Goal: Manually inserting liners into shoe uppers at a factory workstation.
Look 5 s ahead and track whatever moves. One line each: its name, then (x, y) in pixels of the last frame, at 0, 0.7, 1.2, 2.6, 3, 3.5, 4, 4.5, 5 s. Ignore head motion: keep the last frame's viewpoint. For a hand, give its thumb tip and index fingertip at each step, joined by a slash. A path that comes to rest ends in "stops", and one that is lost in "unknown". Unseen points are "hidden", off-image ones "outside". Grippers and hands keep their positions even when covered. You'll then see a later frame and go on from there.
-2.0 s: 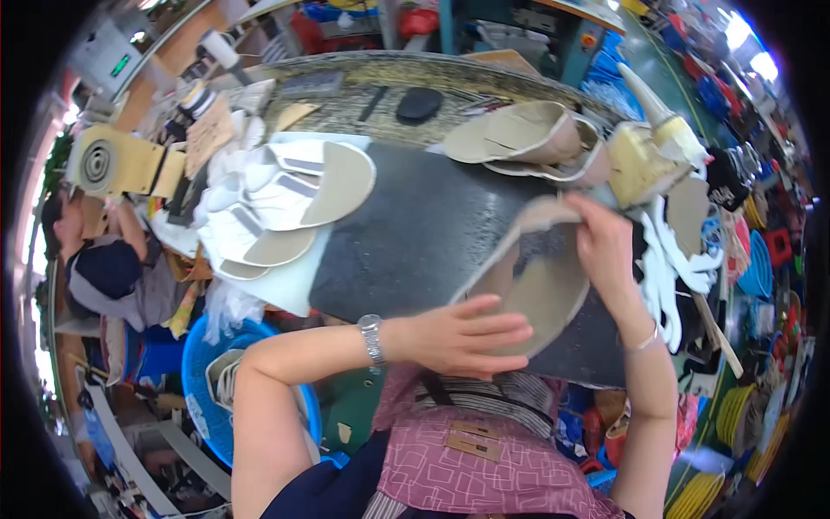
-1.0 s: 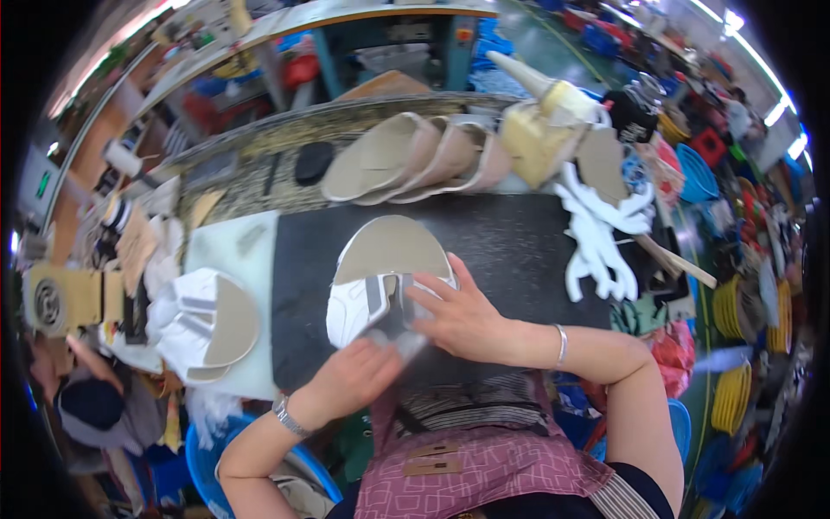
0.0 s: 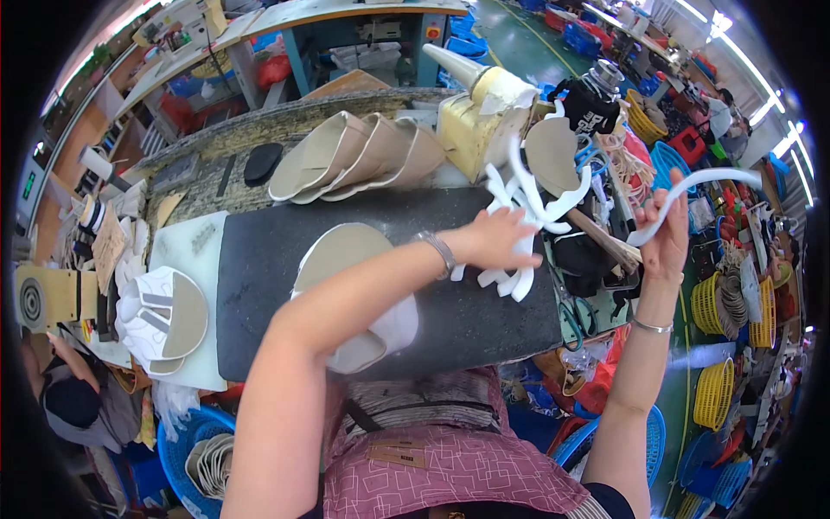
beige shoe upper with white lining: (353, 292) (356, 306) (355, 294) (354, 296) (341, 296) (339, 302) (338, 304) (343, 298) (337, 297)
white foam strip: (687, 184) (403, 397) (349, 355) (376, 337) (341, 353) (348, 359) (333, 356) (346, 361) (355, 362)
left hand: (533, 265)/(529, 233) (342, 343)/(337, 338) (350, 292)/(370, 330) (377, 360)/(373, 341) (354, 363)/(356, 349) (364, 381)/(357, 359) (370, 371)/(356, 362) (397, 364)/(389, 348) (344, 392)/(332, 353)
right hand: (677, 200)/(667, 178) (442, 373)/(440, 362) (378, 355)/(381, 344) (391, 341)/(396, 336) (397, 361)/(396, 349) (392, 369)/(389, 359) (388, 352)/(388, 338) (410, 327)/(397, 315) (374, 372)/(367, 346)

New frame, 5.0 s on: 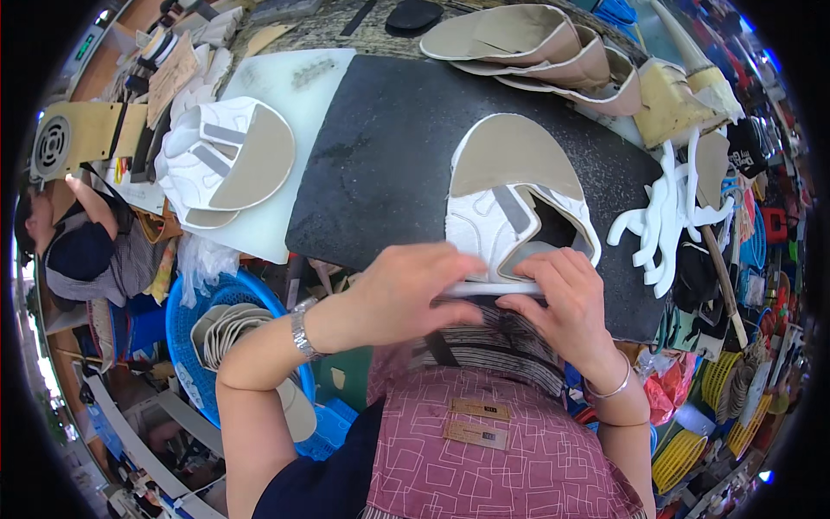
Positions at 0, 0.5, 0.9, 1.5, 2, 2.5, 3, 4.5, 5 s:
beige shoe upper with white lining: (519, 201) (532, 210) (553, 220) (559, 220) (552, 220) (530, 210) (576, 248) (489, 159) (554, 159)
white foam strip: (499, 288) (542, 303) (560, 307) (567, 292) (559, 301) hidden hidden hidden hidden
left hand: (473, 323)/(480, 269) (509, 278)/(525, 262) (515, 311)/(534, 310) (553, 292)/(571, 279) (547, 292)/(575, 269) (551, 285)/(586, 272) (466, 169)/(504, 162) (494, 249)/(490, 196) (476, 231)/(482, 166)
right hand: (508, 305)/(521, 274) (539, 315)/(553, 299) (547, 319)/(561, 302) (561, 310)/(570, 308) (560, 323)/(567, 315) (553, 198)/(555, 169) (669, 202)/(672, 194) (581, 178)/(558, 161) (640, 144)/(594, 152)

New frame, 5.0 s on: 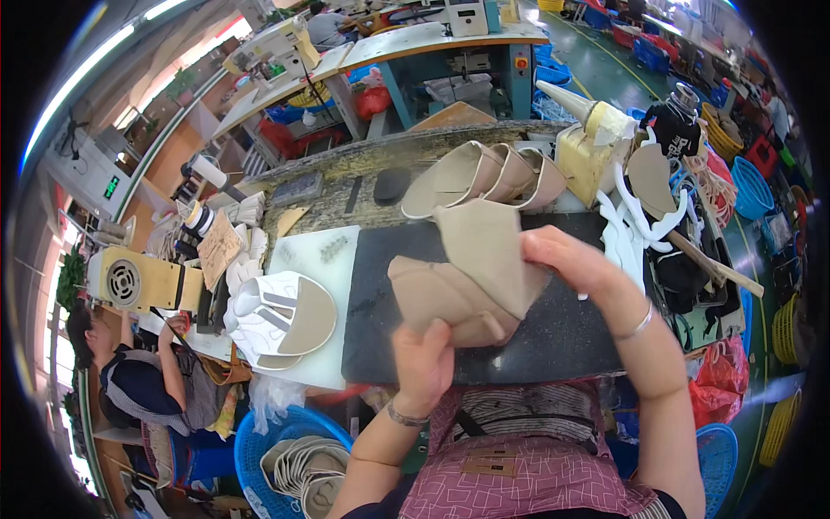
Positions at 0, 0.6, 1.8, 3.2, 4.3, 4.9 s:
beige shoe upper with white lining: (469, 275) (481, 312) (445, 291) (468, 285) (454, 285) (476, 288)
left hand: (439, 330)/(436, 294) (459, 345)/(487, 279) (481, 329)/(467, 281) (439, 370)/(462, 291) (484, 327)/(469, 289) (481, 321)/(469, 284)
right hand: (513, 239)/(498, 257) (457, 238)/(475, 234) (492, 326)/(482, 295) (521, 287)/(508, 271) (528, 304)/(536, 271) (512, 316)/(519, 291)

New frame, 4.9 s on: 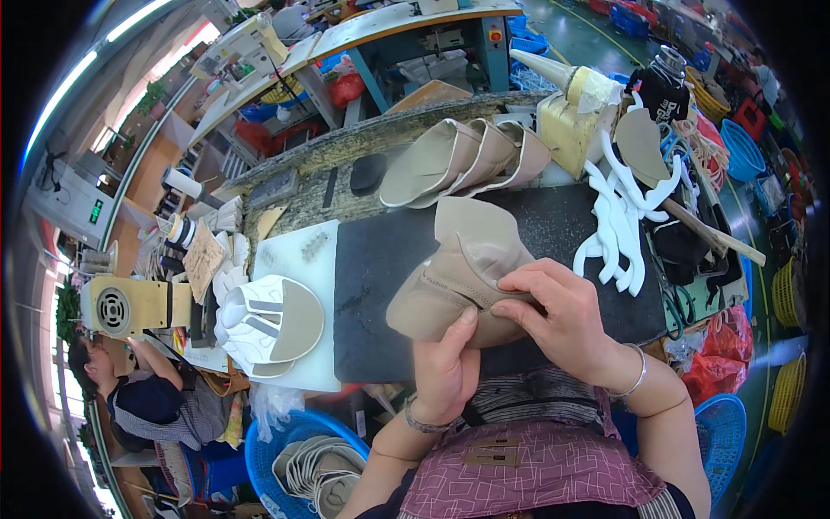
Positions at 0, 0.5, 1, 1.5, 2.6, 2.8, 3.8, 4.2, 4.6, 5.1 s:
beige shoe upper with white lining: (460, 279) (417, 316) (405, 296) (403, 290) (408, 293) (432, 271) (485, 280) (509, 273) (516, 281) (532, 282)
left hand: (468, 315)/(453, 274) (450, 317)/(444, 276) (446, 314)/(426, 276) (431, 315)/(430, 274) (434, 324)/(418, 268) (426, 296)/(420, 266) (452, 316)/(440, 295) (465, 305)/(463, 282) (496, 334)/(497, 310) (483, 327)/(474, 303)
right hand: (501, 308)/(507, 281) (487, 342)/(483, 329) (471, 311)/(469, 288) (482, 305)/(482, 285) (478, 326)/(468, 316) (479, 325)/(500, 315) (522, 296)/(494, 287) (554, 304)/(510, 280) (574, 283)/(538, 265) (550, 307)/(545, 270)

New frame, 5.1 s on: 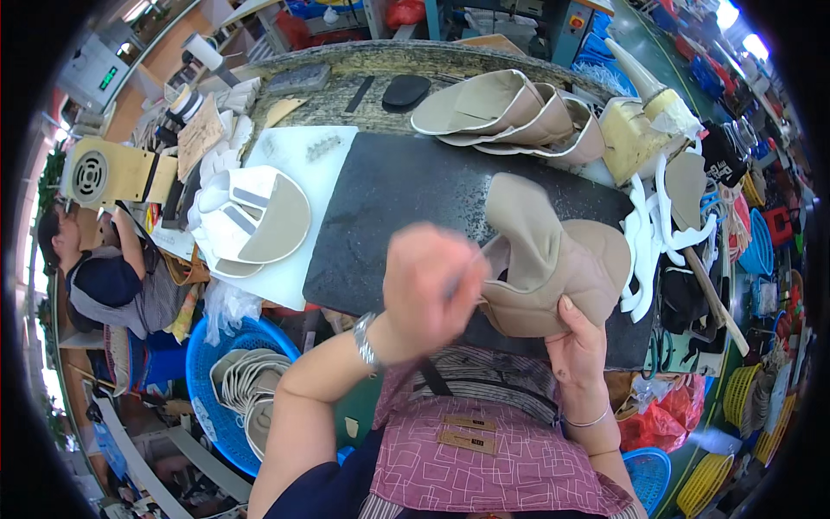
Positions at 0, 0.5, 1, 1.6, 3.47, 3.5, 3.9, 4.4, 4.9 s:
beige shoe upper with white lining: (551, 266) (544, 272) (541, 260) (546, 266) (547, 238) (549, 240) (530, 254) (540, 277) (539, 278)
left hand: (489, 295)/(491, 266) (499, 331)/(496, 312) (509, 305)/(506, 268) (506, 289)/(503, 285) (503, 311)/(521, 289) (499, 308)/(517, 290) (440, 319)/(452, 301) (504, 322)/(504, 300) (490, 310)/(490, 294)
right hand: (563, 300)/(566, 259) (555, 310)/(559, 263) (565, 299)/(540, 264) (528, 301)/(539, 258) (561, 312)/(543, 293) (561, 316)/(544, 297) (516, 329)/(519, 315) (519, 315)/(517, 292) (516, 304)/(502, 276)

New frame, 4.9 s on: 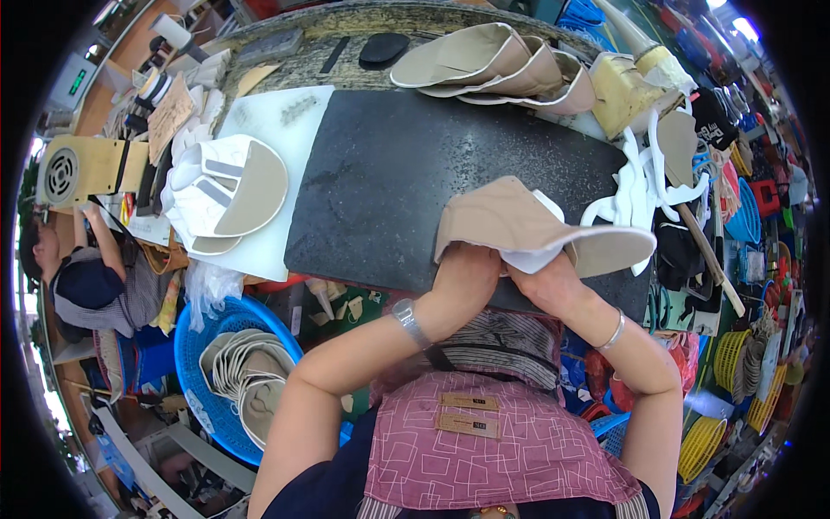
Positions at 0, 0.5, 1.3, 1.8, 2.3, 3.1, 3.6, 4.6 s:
beige shoe upper with white lining: (534, 231) (516, 239) (508, 245) (493, 235) (485, 241) (475, 243) (505, 256) (439, 44)
left hand: (483, 267)/(482, 250) (458, 291)/(451, 253) (484, 310)/(503, 261) (427, 278)/(442, 257) (496, 258)/(508, 229) (519, 279)/(519, 224) (505, 297)/(536, 274) (180, 211)/(184, 184)
right hand: (512, 258)/(496, 229) (545, 287)/(520, 267) (547, 295)/(529, 279) (537, 260)/(529, 244) (541, 255)/(526, 226) (535, 269)/(530, 239) (561, 276)/(546, 266) (457, 74)/(464, 56)

